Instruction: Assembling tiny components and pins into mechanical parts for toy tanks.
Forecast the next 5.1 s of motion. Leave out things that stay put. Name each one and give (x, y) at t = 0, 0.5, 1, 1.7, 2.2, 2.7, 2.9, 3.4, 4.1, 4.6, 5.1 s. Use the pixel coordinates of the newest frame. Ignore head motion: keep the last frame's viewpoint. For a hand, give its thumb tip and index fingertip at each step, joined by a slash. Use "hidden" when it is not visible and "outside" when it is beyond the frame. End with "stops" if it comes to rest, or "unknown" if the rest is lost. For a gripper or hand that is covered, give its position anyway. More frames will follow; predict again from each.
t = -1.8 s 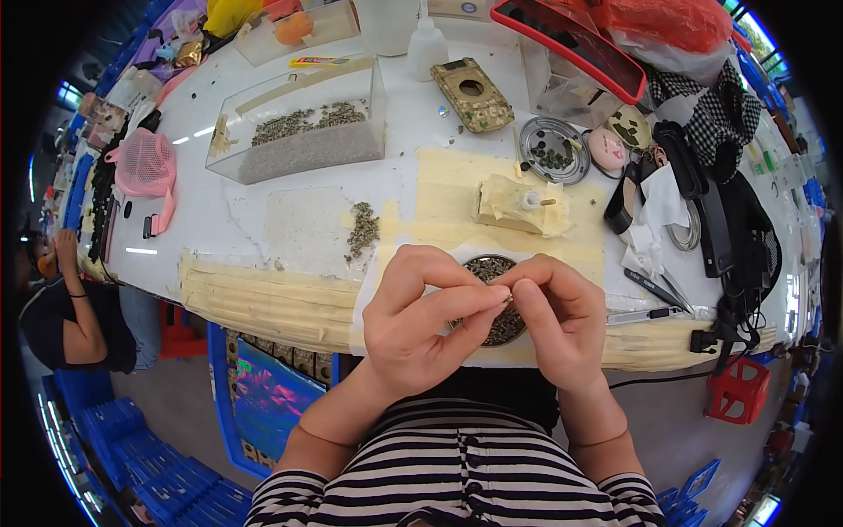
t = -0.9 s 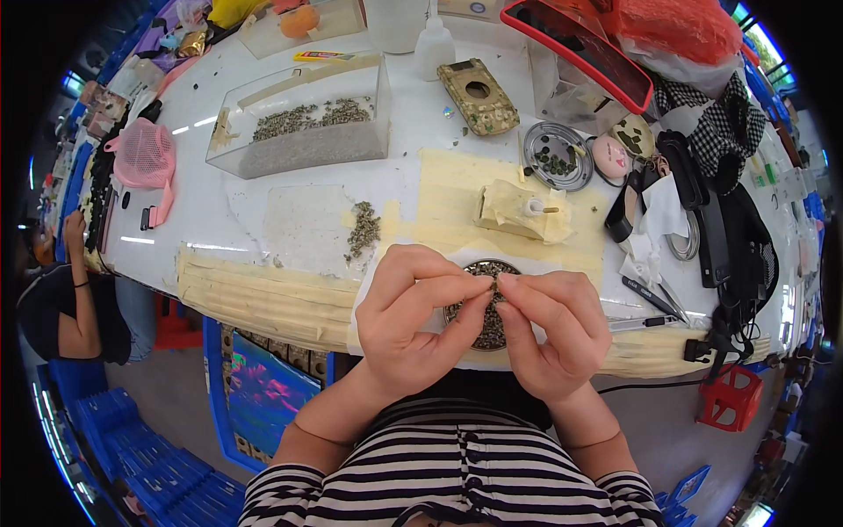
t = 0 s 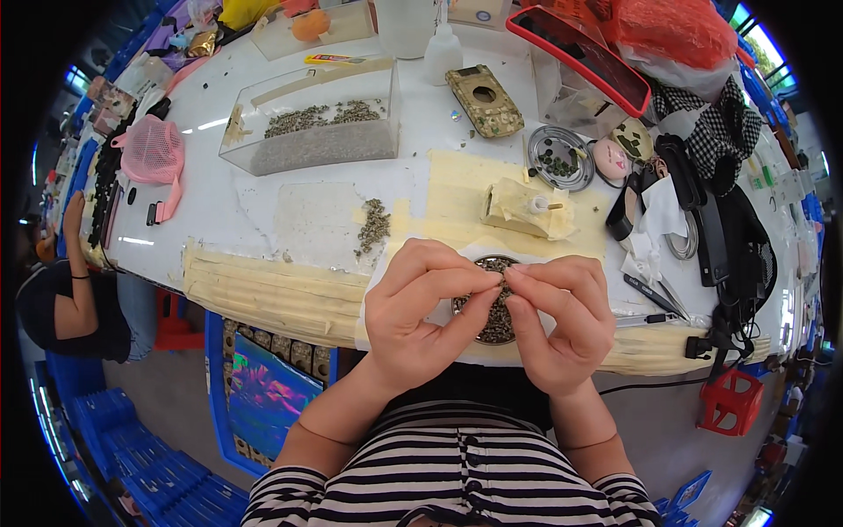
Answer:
tiny olive-tan tank part: (504, 283) (516, 289) (511, 290) (508, 274) (512, 306) (512, 303) (511, 288) (510, 298) (509, 302) (512, 276) (503, 281)
left hand: (483, 290)/(490, 277) (497, 294)/(509, 279) (494, 295)/(503, 278) (487, 283)/(494, 270) (500, 313)/(508, 296) (492, 307)/(503, 291) (491, 298)/(501, 282) (489, 305)/(504, 286) (496, 310)/(506, 288) (495, 296)/(501, 277) (491, 294)/(498, 281)
right hand: (503, 297)/(511, 275) (513, 297)/(521, 284) (505, 299)/(508, 280) (509, 285)/(511, 271) (510, 307)/(522, 300) (511, 301)/(522, 297) (516, 298)/(522, 286) (503, 305)/(509, 290) (510, 299)/(518, 298) (507, 292)/(522, 279) (504, 294)/(512, 277)

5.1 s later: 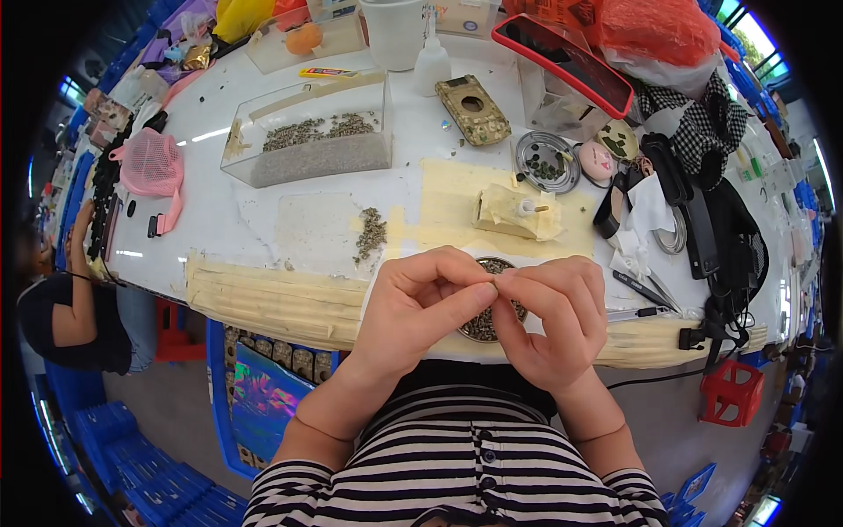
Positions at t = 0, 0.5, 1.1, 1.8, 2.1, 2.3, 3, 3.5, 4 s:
tiny olive-tan tank part: (494, 282) (485, 277) (496, 281) (501, 288) (507, 301) (505, 292) (499, 289) (497, 287) (511, 297)
left hand: (482, 294)/(489, 283) (477, 292)/(483, 281) (481, 298)/(490, 276) (487, 292)/(501, 272) (493, 304)/(508, 283) (493, 299)/(506, 276) (486, 293)/(497, 274) (482, 294)/(495, 274) (490, 303)/(503, 285)
right hand: (496, 294)/(502, 278) (493, 292)/(494, 273) (500, 284)/(507, 272) (504, 290)/(507, 282) (509, 292)/(502, 290) (509, 291)/(502, 286) (502, 294)/(507, 285) (495, 295)/(500, 279) (502, 303)/(511, 293)

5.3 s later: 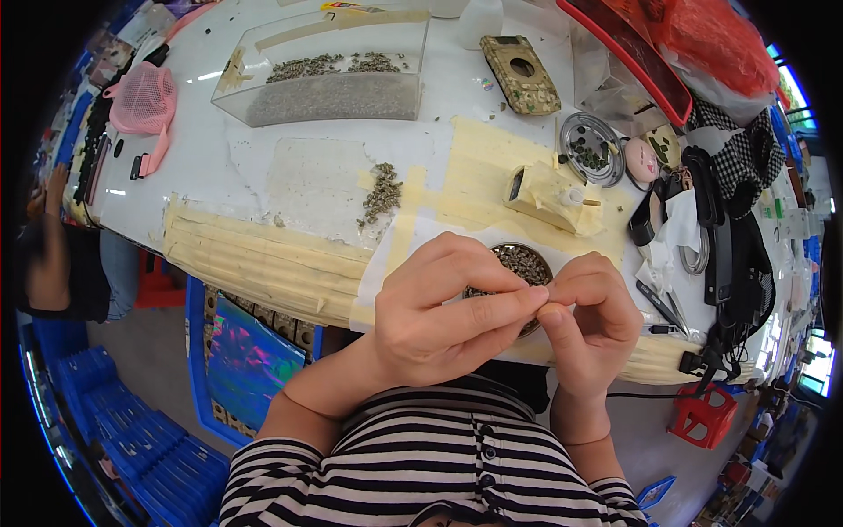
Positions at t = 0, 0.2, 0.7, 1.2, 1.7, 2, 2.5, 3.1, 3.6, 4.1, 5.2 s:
tiny olive-tan tank part: (543, 300) (546, 284) (540, 300) (536, 290) (537, 289) (541, 306) (543, 311) (537, 294) (530, 287) (530, 284) (368, 217)
left hand: (514, 305)/(544, 292) (512, 295)/(538, 281) (513, 303)/(539, 291) (512, 296)/(535, 281) (510, 297)/(538, 282) (517, 311)/(540, 296) (516, 314)/(540, 300) (512, 296)/(536, 282) (507, 294)/(527, 276) (505, 289)/(521, 275) (352, 224)/(351, 208)
right hand: (527, 308)/(546, 297) (528, 296)/(551, 286) (527, 298)/(536, 289) (529, 290)/(545, 285) (529, 287)/(538, 287) (531, 301)/(530, 301) (531, 308)/(538, 306) (533, 290)/(544, 284) (540, 287)/(539, 282) (529, 286)/(538, 284) (553, 274)/(558, 276)

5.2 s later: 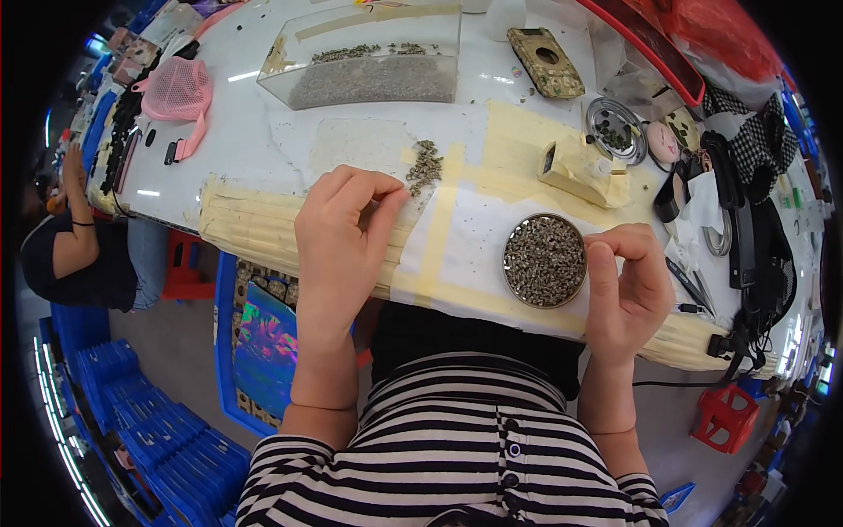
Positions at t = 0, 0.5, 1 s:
left hand: (392, 198)/(392, 184) (514, 247)/(520, 195) (531, 259)/(533, 195)
right hand: (587, 242)/(591, 244) (547, 253)/(561, 234) (544, 257)/(550, 234)

